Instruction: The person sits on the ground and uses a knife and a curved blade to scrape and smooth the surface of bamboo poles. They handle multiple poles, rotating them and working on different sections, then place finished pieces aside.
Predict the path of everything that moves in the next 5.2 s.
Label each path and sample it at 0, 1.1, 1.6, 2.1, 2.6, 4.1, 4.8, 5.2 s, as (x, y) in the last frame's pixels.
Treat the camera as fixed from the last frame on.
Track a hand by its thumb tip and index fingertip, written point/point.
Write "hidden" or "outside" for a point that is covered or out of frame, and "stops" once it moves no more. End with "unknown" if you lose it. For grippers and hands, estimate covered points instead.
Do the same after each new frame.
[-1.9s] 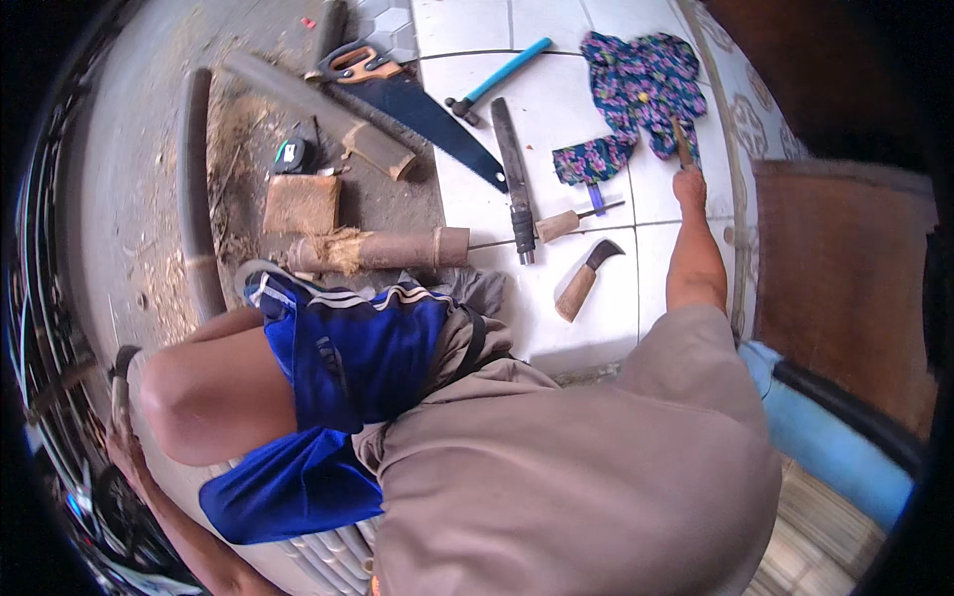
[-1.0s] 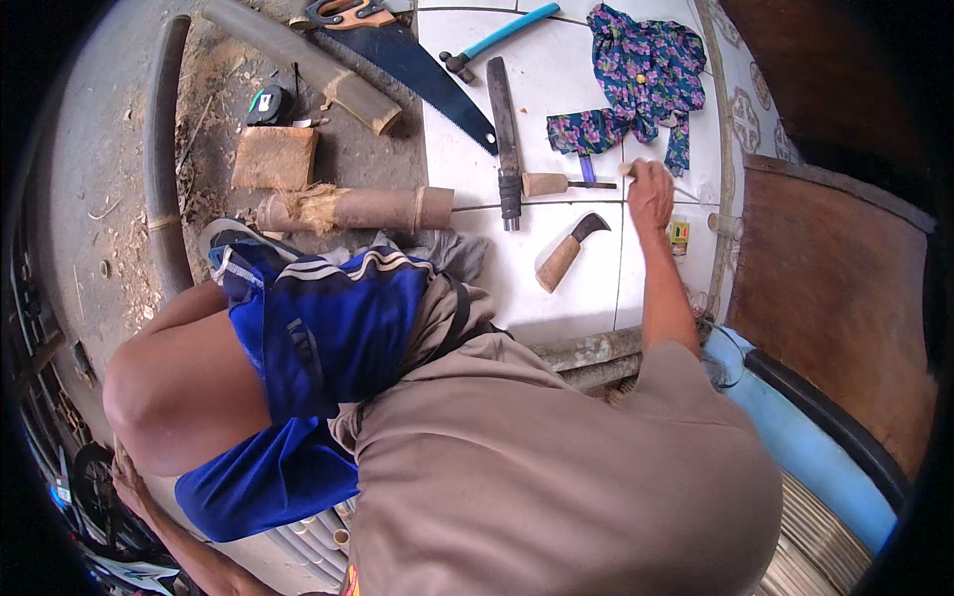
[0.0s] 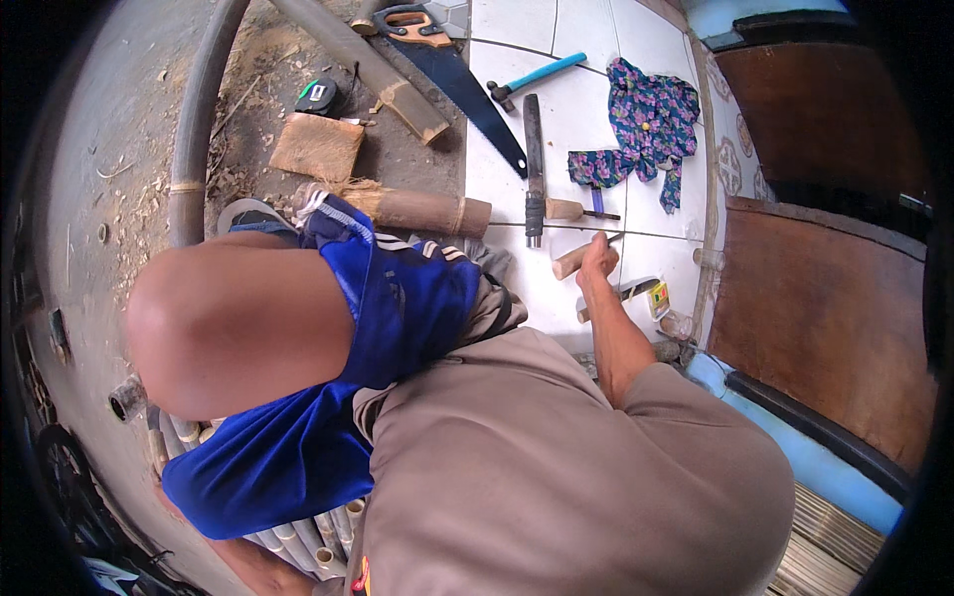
curved knife with thick wooden handle: (584, 256) outside (157, 229) (155, 228) (234, 251) (208, 256) (225, 279) (210, 291)
curved knife with slim wooden handle: (157, 444) (182, 392) (160, 339) (169, 346) stops
left hand: (177, 434)/(171, 432) (200, 416)/(206, 402) (167, 348)/(169, 345) (215, 316)/(183, 314) (215, 295)/(187, 294) (216, 293)/(191, 293) (219, 301)/(215, 287) (212, 305)/(227, 311)
right hand: (598, 231)/(595, 242) outside (158, 230)/(159, 222) (134, 247)/(150, 238) (206, 253)/(228, 254) (187, 242)/(196, 255) (245, 318)/(229, 305) (231, 279)/(247, 264)

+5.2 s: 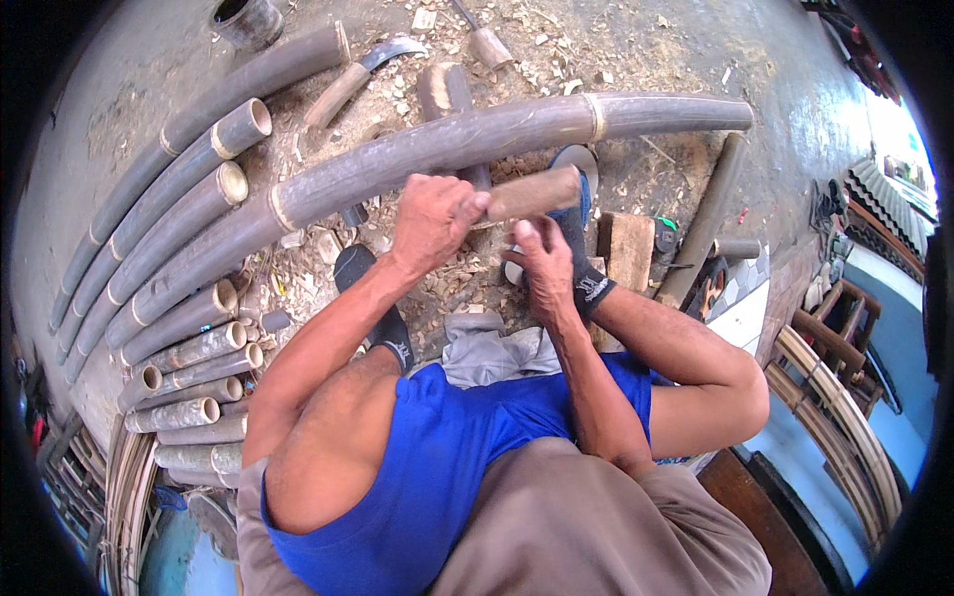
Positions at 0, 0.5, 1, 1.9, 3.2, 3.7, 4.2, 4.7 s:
long bamboo pole: (405, 155) (390, 163) stops
curved knife with thick wooden handle: (510, 200) (583, 143) (540, 66) (525, 68) (520, 72) (516, 70) (505, 66) (511, 57)
left hand: (487, 200)/(468, 209) (438, 171)/(406, 120) (443, 182)/(415, 127) stops
right hand: (523, 223)/(519, 216) (545, 153)/(547, 135) (519, 74)/(523, 73) (496, 53)/(500, 71) (498, 57)/(497, 78) (489, 55)/(495, 77) (484, 48)/(486, 72) (483, 35)/(491, 54)

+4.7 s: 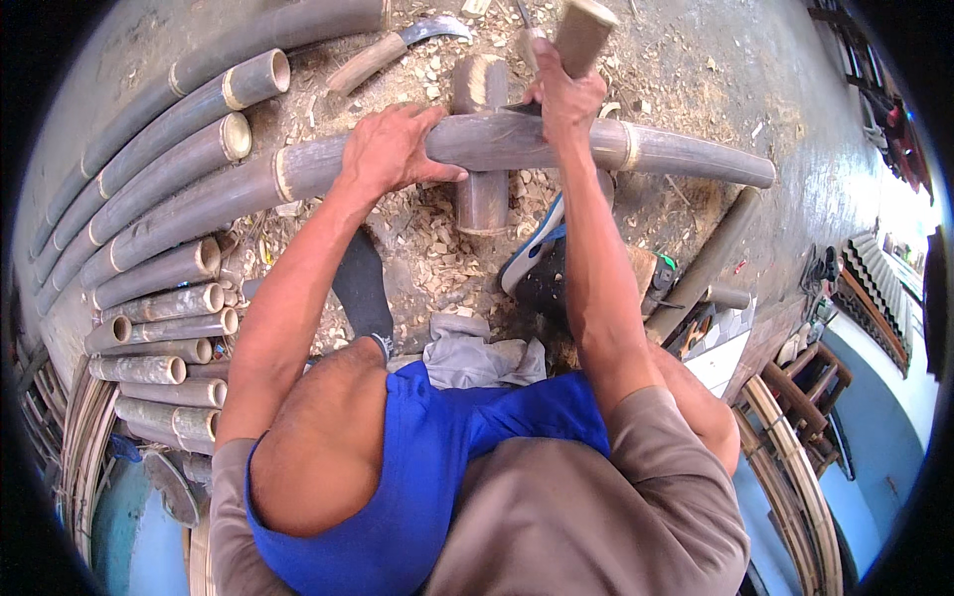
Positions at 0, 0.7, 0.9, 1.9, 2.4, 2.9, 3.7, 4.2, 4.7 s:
curved knife with thick wooden handle: (563, 67) (647, 112) (620, 99) (620, 96) (613, 79) (599, 65) (625, 86) (645, 88) (649, 112)
left hand: (458, 177)/(441, 115) (497, 130)/(453, 127) (495, 126)/(451, 127) (497, 131)/(453, 121) (497, 130)/(453, 121) (500, 130)/(449, 126) (502, 132)/(449, 127) (499, 134)/(453, 121) (495, 150)/(453, 120)
right hand: (543, 38)/(542, 58) (659, 94)/(632, 112) (621, 79)/(602, 97) (619, 72)/(601, 94) (606, 53)/(593, 78) (592, 36)/(584, 70) (614, 59)/(604, 78) (635, 54)/(622, 72) (648, 87)/(627, 104)

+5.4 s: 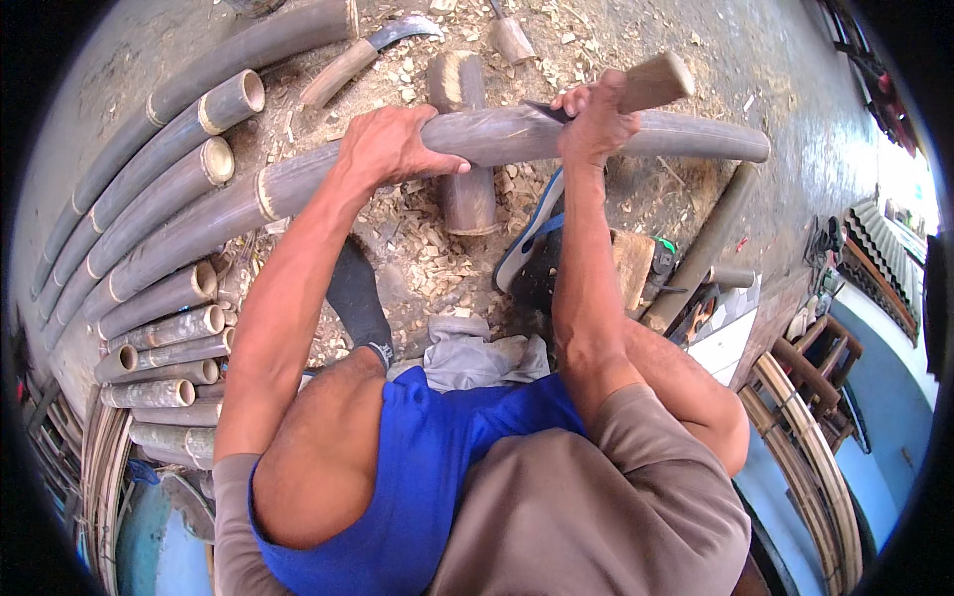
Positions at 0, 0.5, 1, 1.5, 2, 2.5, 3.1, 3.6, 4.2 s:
long bamboo pole: (394, 152) (394, 154) (390, 154) (391, 154) (410, 147) (326, 177) (291, 180) (285, 182) (266, 198)
curved knife with thick wooden handle: (619, 92) (616, 89) (539, 95) (564, 57) (591, 44) (705, 127) (679, 179) (673, 197) (660, 234)
left hand: (456, 174)/(430, 128) (459, 170)/(431, 129) (460, 178)/(421, 134) (451, 177)/(415, 133) (453, 176)/(422, 131) (437, 187)/(420, 118) (410, 188)/(411, 121) (258, 228)/(248, 164) (395, 191)/(391, 121)
right hand: (610, 76)/(590, 95) (602, 68)/(583, 90) (525, 73)/(520, 100) (499, 53)/(505, 66) (512, 38)/(500, 63) (673, 106)/(696, 117) (670, 171)/(702, 168) (583, 155)/(578, 94) (459, 172)/(446, 110)

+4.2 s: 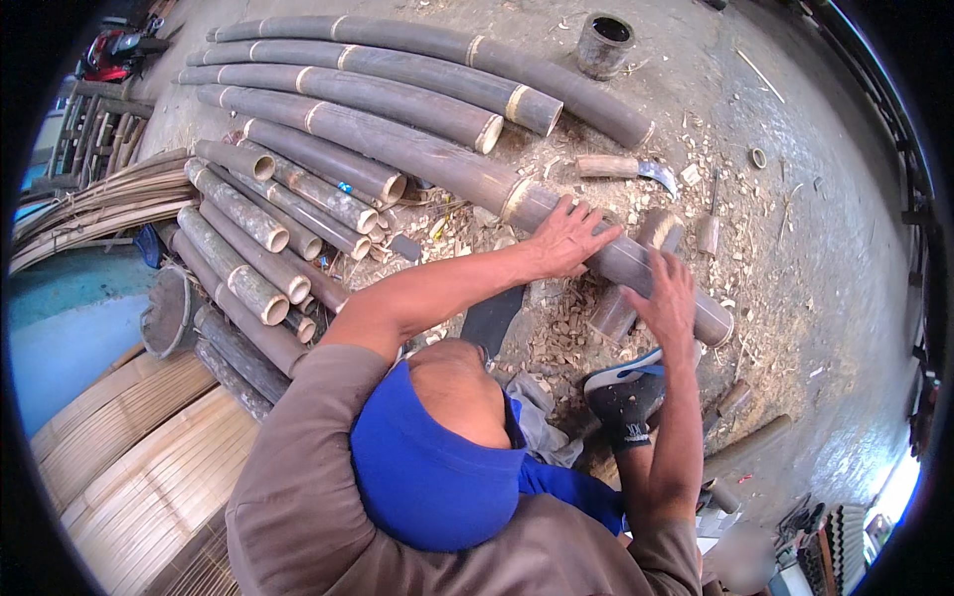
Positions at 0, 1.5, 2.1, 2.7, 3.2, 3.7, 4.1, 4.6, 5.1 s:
long bamboo pole: (499, 191) (438, 160) (442, 170) (439, 171) (435, 164) stops
left hand: (580, 269)/(621, 226) (463, 158)/(468, 169) (423, 162)/(461, 162) (478, 165)/(479, 180) (470, 161)/(458, 182) (472, 168)/(440, 192) (475, 168)/(444, 192) (443, 172)/(436, 178) (440, 152)/(434, 176)
right hand: (628, 291)/(653, 247) (644, 318)/(668, 274) (628, 320)/(656, 279) (622, 306)/(659, 272) (599, 315)/(649, 312) (618, 297)/(647, 267) (629, 285)/(651, 269) (612, 305)/(650, 279) (615, 308)/(648, 272)

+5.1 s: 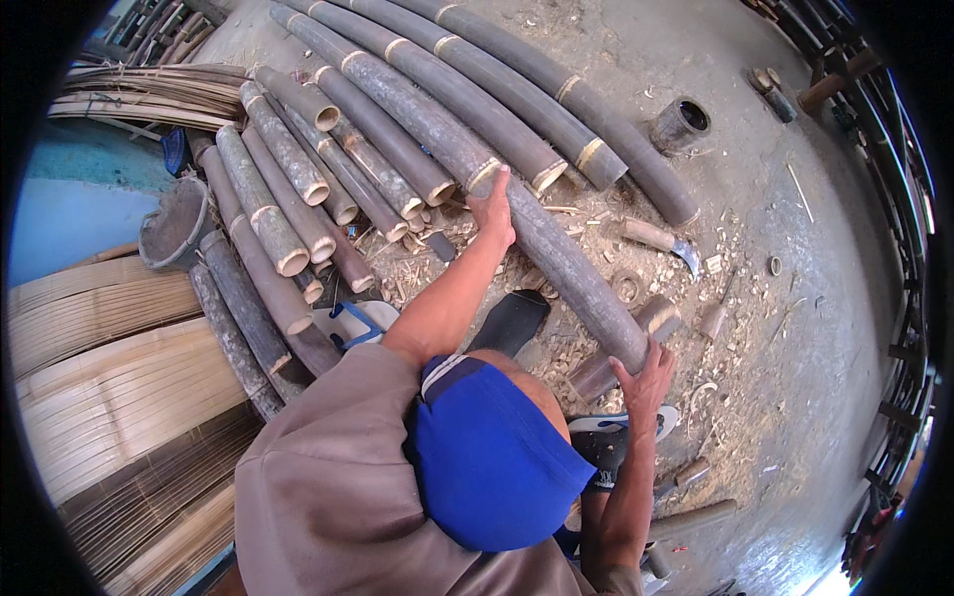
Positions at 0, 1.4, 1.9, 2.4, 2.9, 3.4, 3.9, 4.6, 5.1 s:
long bamboo pole: (484, 176) (496, 183) (520, 202) (520, 202) (501, 199) stops
curved knife with thick wooden handle: (681, 478) (681, 478) (681, 478) (681, 478) (727, 491) (781, 502) (625, 429) (627, 397) (638, 393)
left hand: (502, 168)/(483, 188) (540, 216)/(534, 219) (558, 281)/(551, 279) (576, 220)/(592, 184) (597, 359)/(640, 328) (607, 355)/(650, 327) (612, 371)/(656, 345) (618, 387)/(652, 341) (623, 382)/(652, 337)
right hand: (614, 362)/(654, 338) (610, 358)/(668, 338) (563, 360)/(612, 377) (654, 355)/(656, 367) (690, 446)/(703, 459) (764, 518)/(760, 511) (628, 414)/(636, 407) (620, 395)/(627, 385) (632, 391)/(638, 379)

